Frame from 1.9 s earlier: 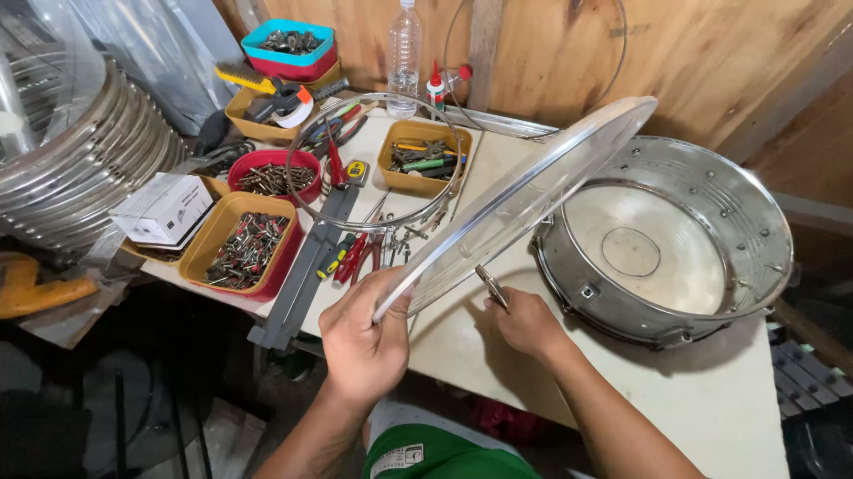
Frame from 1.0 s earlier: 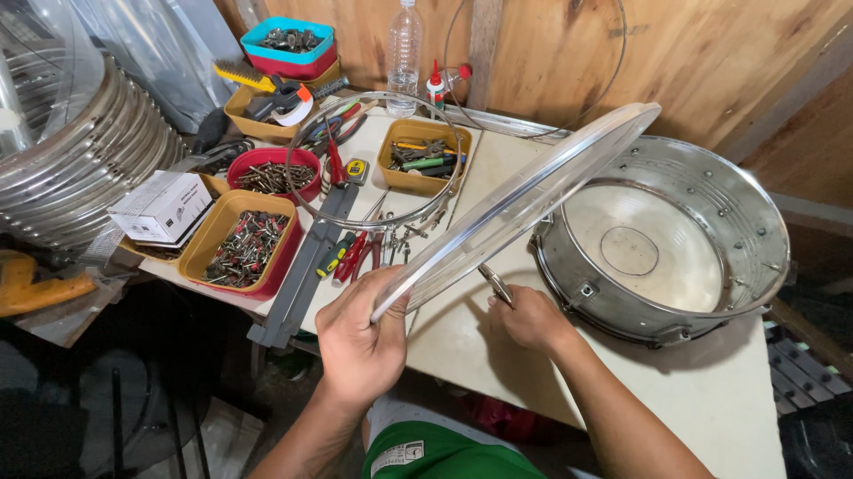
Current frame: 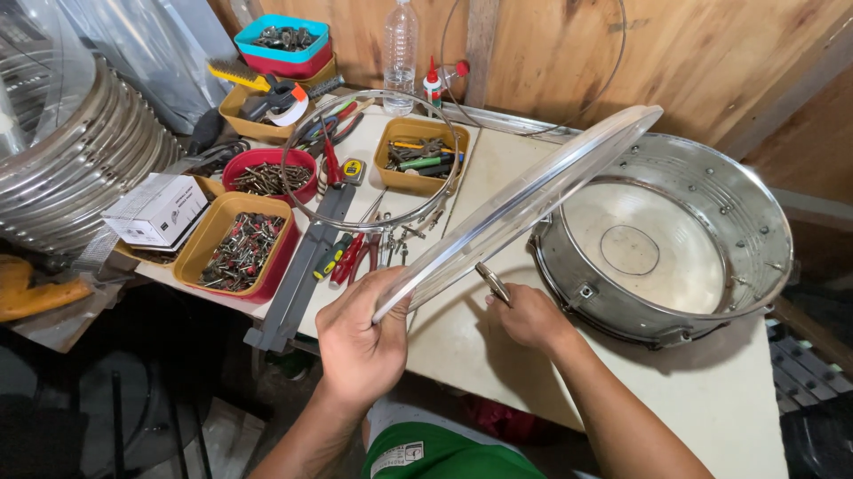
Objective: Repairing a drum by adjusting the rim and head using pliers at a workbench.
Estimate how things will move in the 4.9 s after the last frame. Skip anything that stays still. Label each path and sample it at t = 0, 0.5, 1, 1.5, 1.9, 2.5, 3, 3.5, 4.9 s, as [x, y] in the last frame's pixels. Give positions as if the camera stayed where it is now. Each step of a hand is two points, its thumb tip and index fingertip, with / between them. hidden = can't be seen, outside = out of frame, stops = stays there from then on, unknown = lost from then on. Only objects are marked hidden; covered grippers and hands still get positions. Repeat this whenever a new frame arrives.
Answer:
clear drumhead with metal rim: [517, 214] [510, 209] [508, 209] [556, 225] [560, 231] [536, 221] [546, 229] [538, 216] [537, 206]
metal locking pliers: [496, 287] [494, 287] [491, 287] [503, 295] [507, 293] [504, 296] [514, 292] [512, 291] [505, 299]
left hand: [402, 289]/[408, 269] [401, 283]/[409, 265] [398, 282]/[406, 265] [428, 302]/[428, 281] [416, 305]/[434, 291] [425, 304]/[435, 308] [423, 304]/[436, 302] [422, 293]/[428, 299] [425, 290]/[428, 298]
right hand: [489, 299]/[502, 311] [490, 297]/[497, 310] [489, 298]/[497, 312] [504, 304]/[499, 294] [499, 302]/[502, 306] [501, 313]/[510, 321] [511, 309]/[517, 319] [510, 307]/[517, 314] [500, 318]/[507, 325]

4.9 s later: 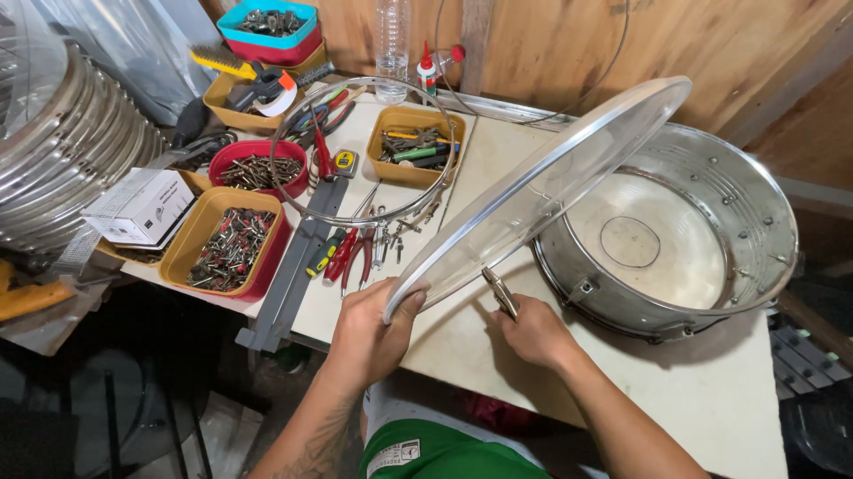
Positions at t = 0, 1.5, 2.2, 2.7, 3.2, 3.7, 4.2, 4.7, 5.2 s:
clear drumhead with metal rim: [536, 202] [553, 224] [567, 227] [562, 236] [554, 238] [553, 234] [558, 235] [546, 235] [543, 239]
left hand: [420, 291]/[424, 299] [422, 309]/[427, 292] [439, 313]/[433, 292] [420, 311]/[424, 295] [417, 312]/[422, 294] [419, 307]/[423, 290] [422, 309]/[427, 291] [409, 314]/[412, 297] [409, 313]/[413, 296]

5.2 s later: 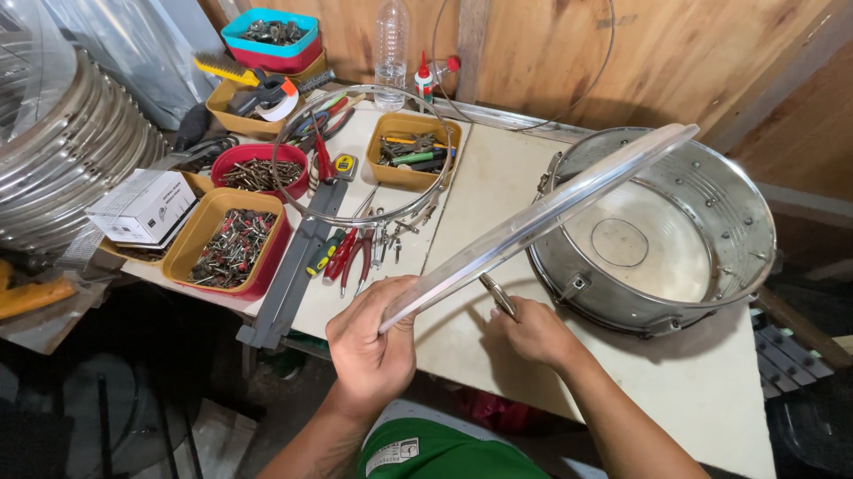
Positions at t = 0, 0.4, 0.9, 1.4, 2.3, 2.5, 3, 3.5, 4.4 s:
clear drumhead with metal rim: [537, 228] [537, 227] [553, 231] [552, 233] [542, 237] [543, 237] [555, 240] [533, 237] [526, 233]

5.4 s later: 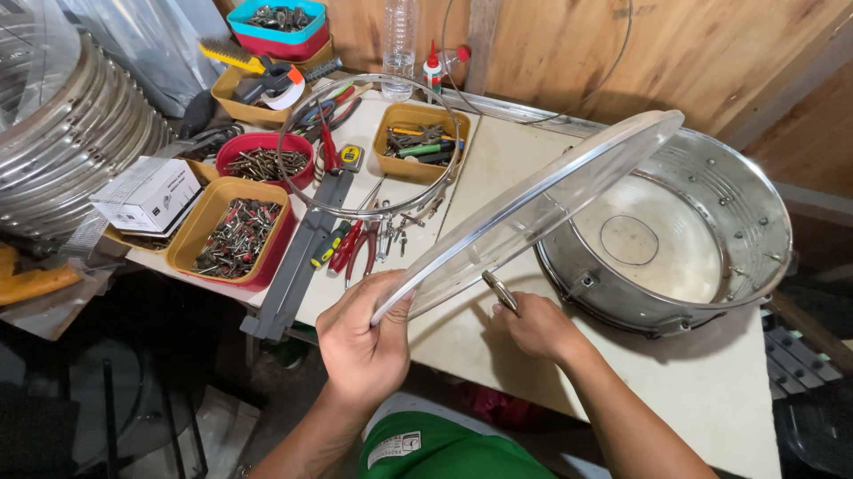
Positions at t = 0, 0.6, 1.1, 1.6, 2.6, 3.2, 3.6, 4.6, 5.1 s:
clear drumhead with metal rim: [526, 217] [527, 216] [529, 218] [534, 221] [582, 253] [574, 243] [570, 241] [560, 234] [556, 238]
metal locking pliers: [503, 294] [502, 295] [501, 296] [508, 304] [520, 308] [521, 298] [518, 297] stops
left hand: [405, 290]/[410, 276] [408, 287]/[414, 276] [409, 289]/[415, 274] [409, 292]/[416, 279] [415, 310]/[437, 292] [412, 310]/[434, 292] [411, 310]/[434, 289] [416, 304]/[426, 287] [413, 304]/[425, 289]
right hand: [497, 306]/[509, 318] [496, 307]/[507, 318] [496, 308]/[507, 321] [509, 321]/[519, 328] [504, 314]/[515, 319] [509, 303]/[519, 318] stops

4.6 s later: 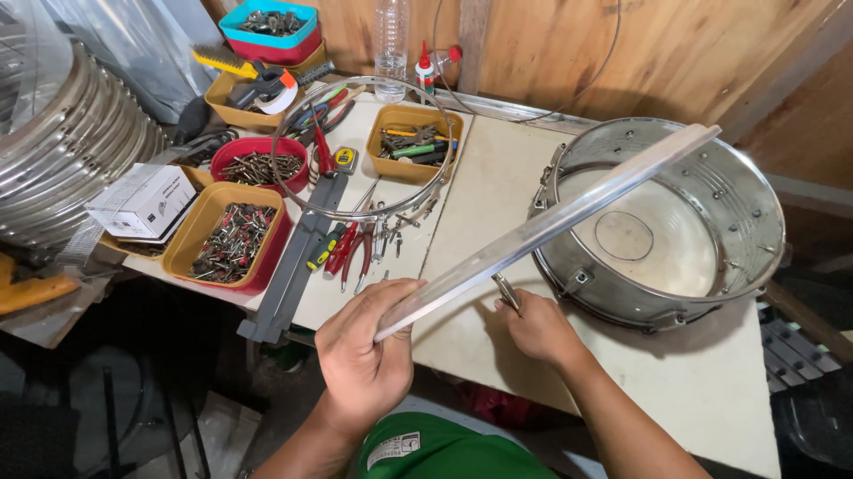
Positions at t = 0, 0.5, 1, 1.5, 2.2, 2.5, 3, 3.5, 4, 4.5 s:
clear drumhead with metal rim: [546, 232] [543, 235] [544, 237] [553, 238] [537, 235] [536, 236] [537, 235] [546, 235] [539, 238] [530, 237]
right hand: [500, 303]/[510, 317] [500, 302]/[511, 315] [503, 301]/[510, 315] [507, 301]/[510, 299] [501, 299]/[511, 312] [501, 300]/[513, 315] [501, 299]/[511, 311] [504, 296]/[507, 302] [500, 299]/[509, 308] [502, 299]/[513, 309]

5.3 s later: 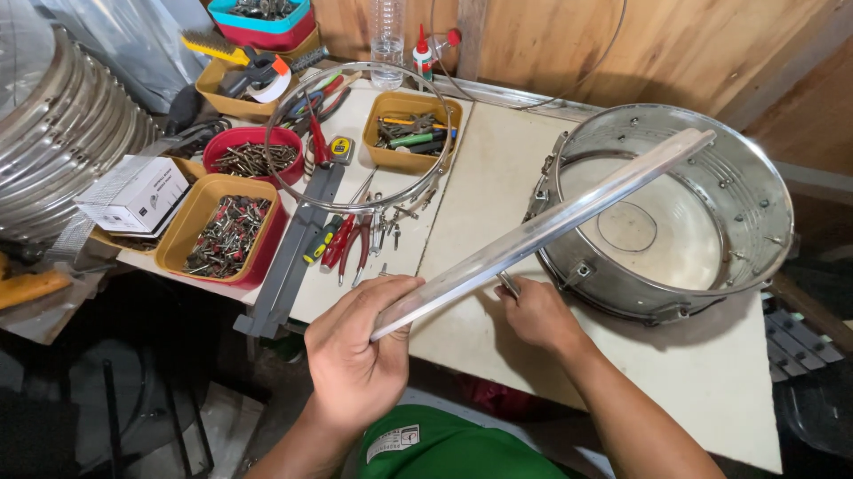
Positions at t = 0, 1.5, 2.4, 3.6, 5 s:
clear drumhead with metal rim: [542, 234] [547, 214] [537, 203] [560, 211] [499, 216]
left hand: [408, 301]/[414, 283] [417, 292]/[429, 275] [414, 285]/[424, 269] [422, 298]/[437, 276] [415, 274]/[418, 262]
right hand: [508, 295]/[503, 298] [508, 291]/[524, 308] [502, 289]/[515, 303] stops

